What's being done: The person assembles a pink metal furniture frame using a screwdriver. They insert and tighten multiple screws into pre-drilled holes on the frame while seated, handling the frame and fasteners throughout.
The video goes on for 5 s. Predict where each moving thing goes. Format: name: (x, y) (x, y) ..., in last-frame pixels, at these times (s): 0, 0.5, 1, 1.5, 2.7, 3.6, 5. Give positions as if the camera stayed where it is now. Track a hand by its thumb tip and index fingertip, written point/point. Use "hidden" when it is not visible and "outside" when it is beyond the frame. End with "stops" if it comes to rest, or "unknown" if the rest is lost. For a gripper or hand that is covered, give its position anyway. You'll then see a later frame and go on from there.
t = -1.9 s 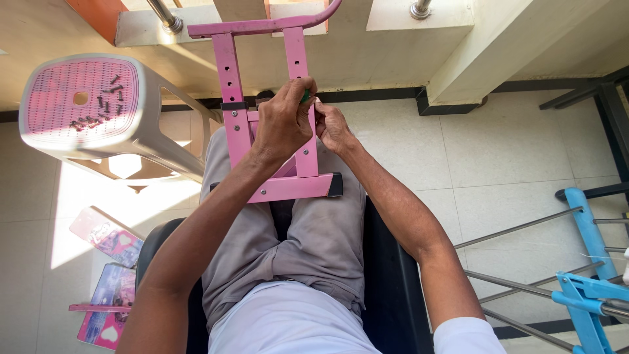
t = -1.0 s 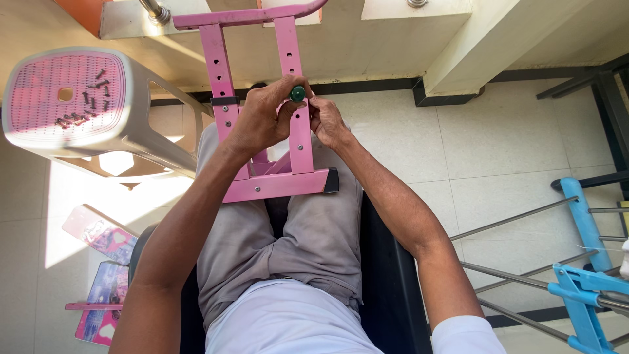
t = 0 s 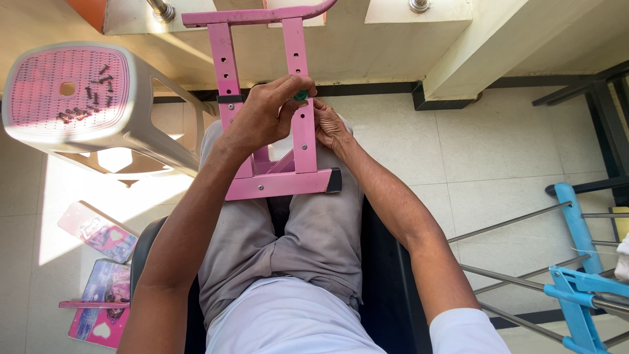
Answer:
left hand: (297, 101)/(313, 87) (306, 100)/(308, 77) (307, 90)/(311, 70) (306, 100)/(310, 81) (304, 107)/(310, 91) (302, 110)/(311, 90) (305, 100)/(306, 84)

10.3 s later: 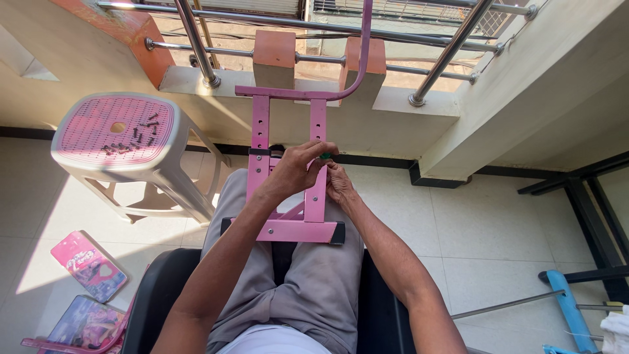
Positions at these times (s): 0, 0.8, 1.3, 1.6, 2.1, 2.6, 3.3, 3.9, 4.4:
green-handled screwdriver: (324, 156) (322, 156) (323, 154) (317, 146) (325, 154) (318, 145) (324, 152) stops
left hand: (323, 160)/(336, 149) (325, 157)/(337, 138) (327, 158)/(332, 146) (329, 151)/(323, 136) (320, 161)/(332, 146) (329, 151)/(322, 133) (327, 159)/(328, 142) (319, 157)/(326, 134) (328, 158)/(325, 140)

